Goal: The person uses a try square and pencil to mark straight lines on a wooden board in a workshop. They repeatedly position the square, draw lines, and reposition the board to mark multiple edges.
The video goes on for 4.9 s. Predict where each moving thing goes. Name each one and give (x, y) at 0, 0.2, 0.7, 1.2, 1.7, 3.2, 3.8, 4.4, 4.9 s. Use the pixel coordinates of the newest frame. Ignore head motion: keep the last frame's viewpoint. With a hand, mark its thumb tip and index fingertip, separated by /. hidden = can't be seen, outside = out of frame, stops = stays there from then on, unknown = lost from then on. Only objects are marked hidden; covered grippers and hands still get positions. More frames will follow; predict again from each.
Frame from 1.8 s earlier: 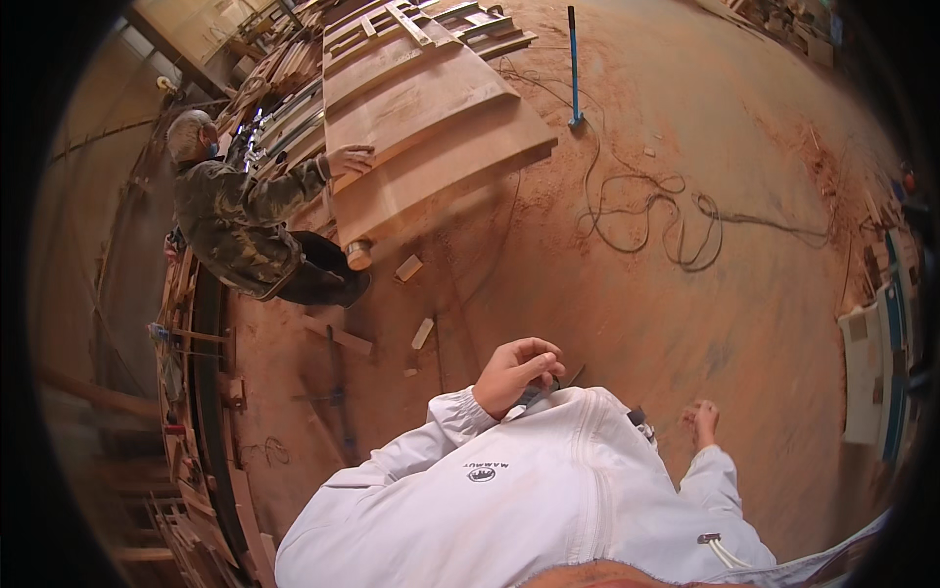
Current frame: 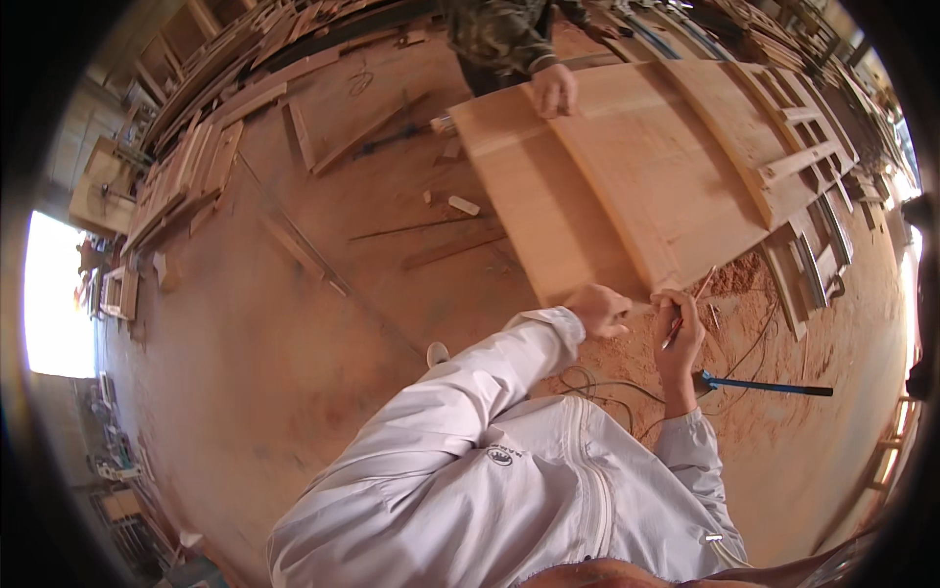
metal try square: hidden hidden hidden hidden hidden (668, 47) (668, 47) (665, 48) outside
red patterned pencil: (690, 306) (645, 285) (495, 177) (521, 115) (575, 123) (535, 133) (529, 133) (536, 122) (550, 115)
left hand: (623, 332)/(619, 317) (542, 351)/(547, 339) (375, 255)/(376, 257) (341, 180)/(342, 180) (398, 107)/(400, 108) (633, 41)/(633, 38) (645, 46)/(643, 42) (667, 40)/(666, 36) outside
right hand: (671, 304)/(670, 301) (624, 274)/(623, 269) (481, 174)/(481, 170) (505, 118)/(514, 105) (569, 116)/(578, 113) (547, 133)/(550, 140) (544, 139)/(540, 142) (553, 129)/(546, 130) (568, 117)/(560, 119)

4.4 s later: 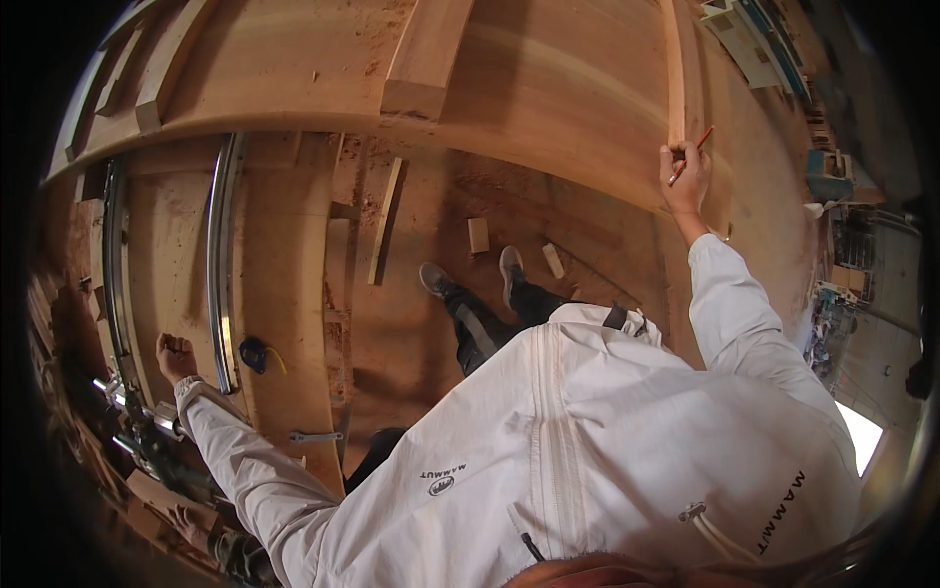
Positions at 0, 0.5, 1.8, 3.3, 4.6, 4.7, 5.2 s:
metal try square: (182, 312) (49, 262) (523, 166) (524, 155) (529, 158) (532, 159) (539, 162)
red patterned pencil: (690, 156) (677, 151) (538, 294) (576, 202) (593, 204) (592, 214) (598, 223)
left hand: (165, 333)/(164, 339) (68, 427)/(81, 414) (456, 187)/(441, 204) (468, 122)/(467, 115) (533, 154)/(526, 143) (536, 155)/(527, 144) (545, 159)/(530, 145)
right hand: (663, 146)/(672, 149) (653, 139)/(659, 146) (519, 279)/(515, 279) (548, 182)/(559, 181) (566, 195)/(578, 191) (565, 203)/(576, 200) (573, 213)/(577, 212)

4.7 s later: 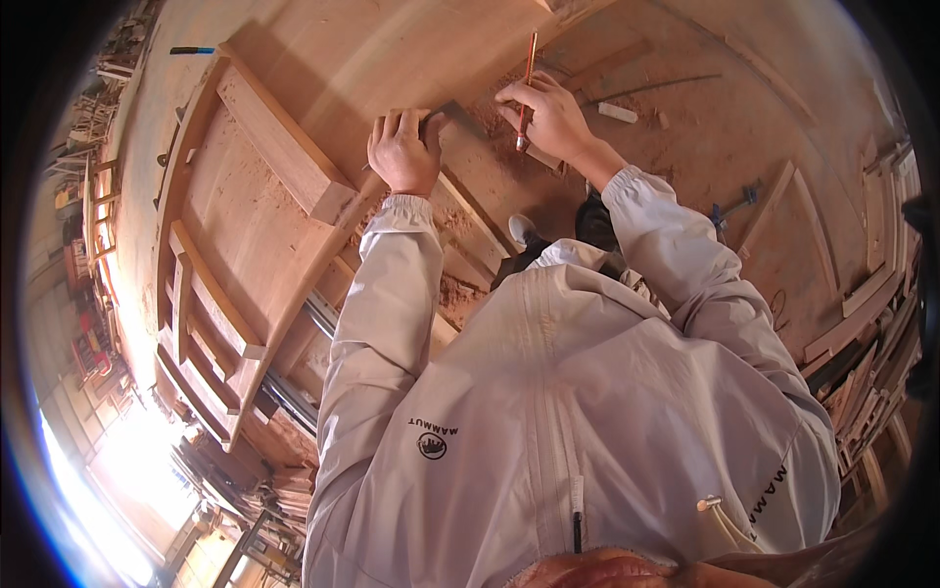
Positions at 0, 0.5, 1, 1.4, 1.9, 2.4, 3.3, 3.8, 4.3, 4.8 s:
red patterned pencil: (527, 91) (534, 95) (506, 46) (492, 51) (494, 41) (492, 48) (500, 60) (503, 63) (504, 60) (497, 55)
right hand: (501, 109)/(502, 99) (509, 113)/(511, 108) (487, 54)/(479, 47) (467, 51)/(463, 52) (480, 43)/(473, 44) (473, 50)/(469, 50) stops

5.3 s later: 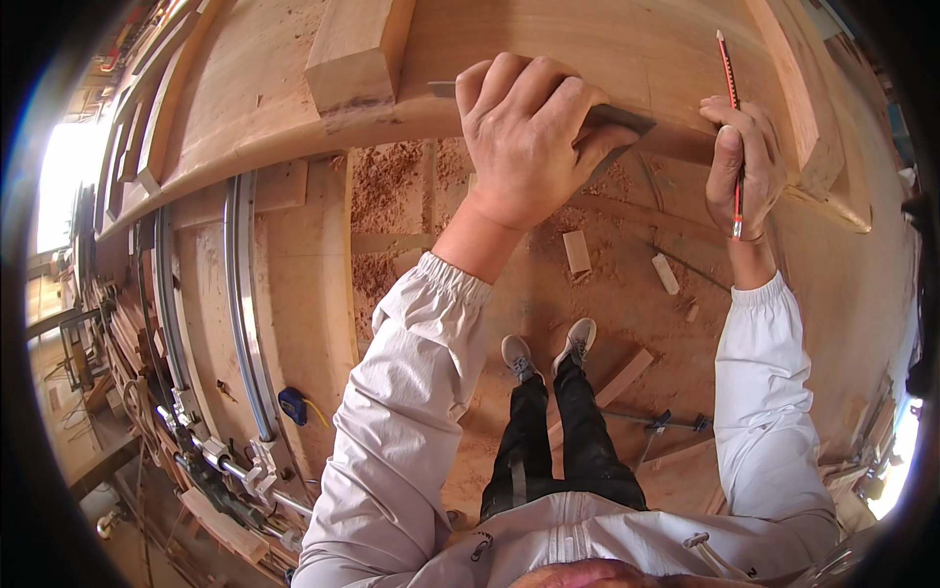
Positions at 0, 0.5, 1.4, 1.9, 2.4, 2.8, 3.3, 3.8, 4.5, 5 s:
metal try square: (630, 123) (623, 123) (609, 134) (611, 142) (608, 130) (610, 113) (598, 113) (593, 131) (558, 394) (682, 306)
red patterned pencil: (734, 132) (731, 136) (721, 132) (672, 147) (658, 147) (663, 153) (652, 152) (722, 233) (676, 400) (706, 456)
left hand: (624, 134)/(593, 104) (617, 132)/(581, 73) (601, 141)/(562, 103) (580, 121)/(595, 109) (579, 94)/(619, 100) (568, 79)/(589, 64) (550, 62)/(568, 59) (535, 75)/(555, 67) (526, 406)/(525, 399) (577, 193)/(589, 188)
right hand: (721, 115)/(708, 110) (711, 113)/(705, 108) (699, 112)/(699, 112) (630, 158)/(653, 144) (618, 167)/(642, 149) (632, 160)/(650, 147) (631, 168)/(638, 149) (701, 225)/(696, 207) (676, 369)/(679, 364) (716, 411)/(704, 427)

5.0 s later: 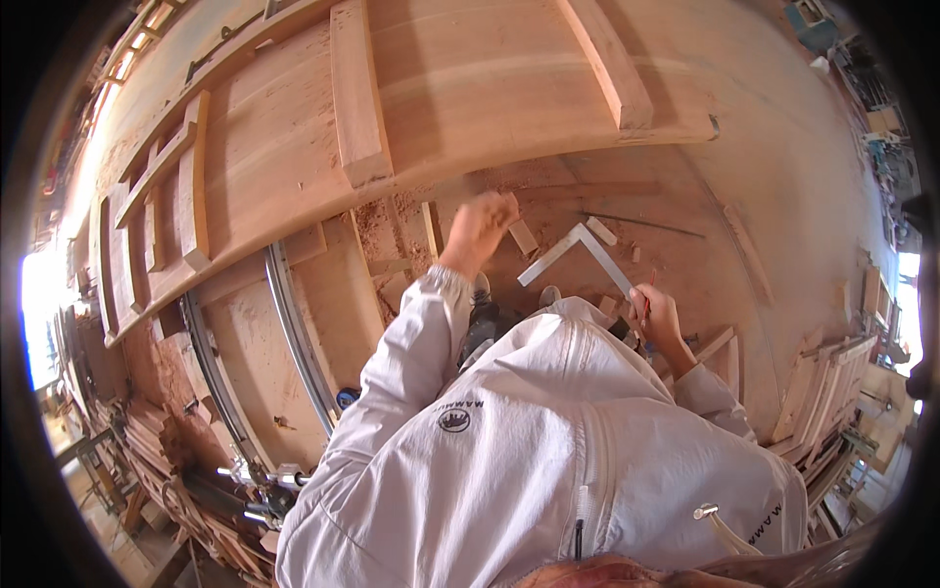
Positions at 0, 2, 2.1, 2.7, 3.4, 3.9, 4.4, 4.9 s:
metal try square: (582, 235) (485, 187) (485, 190) (487, 158) (491, 160) (498, 159) (496, 162) (488, 149)
red patterned pencil: (643, 323) (514, 200) (511, 200) (497, 194) (507, 193) (509, 194) (507, 196) (502, 198)
left hand: (493, 193)/(501, 188) (476, 172)/(495, 167) (476, 172)/(495, 167) (499, 114)/(475, 128) (488, 112)/(474, 125) (493, 111)/(479, 125) (492, 113)/(478, 128) (478, 86)/(468, 96)
right hand: (633, 290)/(633, 305) (499, 210)/(496, 197) (496, 209)/(493, 197) (492, 192)/(494, 185) stops

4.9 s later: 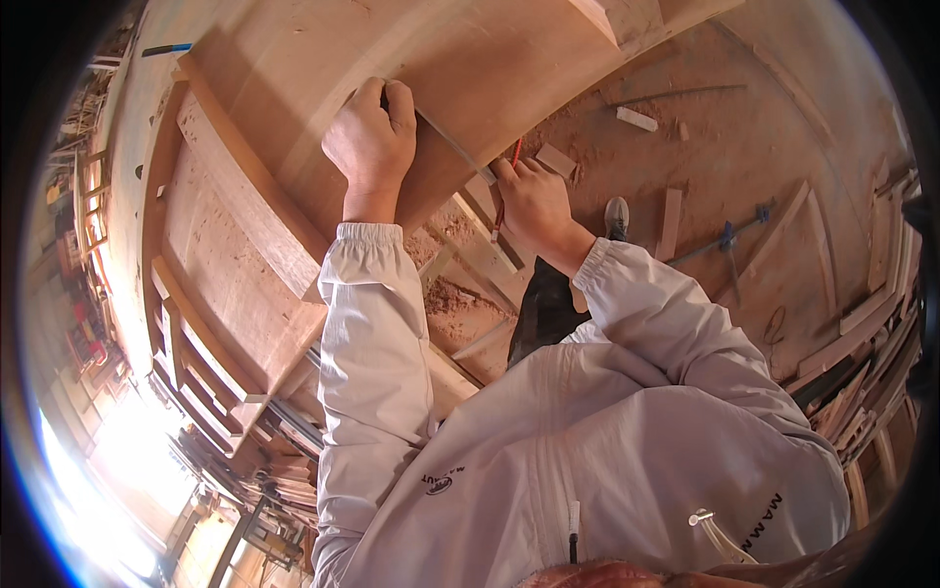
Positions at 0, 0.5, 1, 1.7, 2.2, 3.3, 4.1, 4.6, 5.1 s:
red patterned pencil: (507, 188) (506, 188) (515, 187) (524, 180) (523, 179) (520, 180) (516, 181) (513, 179) (527, 177)
right hand: (493, 186)/(499, 173) (493, 187)/(502, 176) (493, 189)/(502, 173) (494, 196)/(495, 183) stops

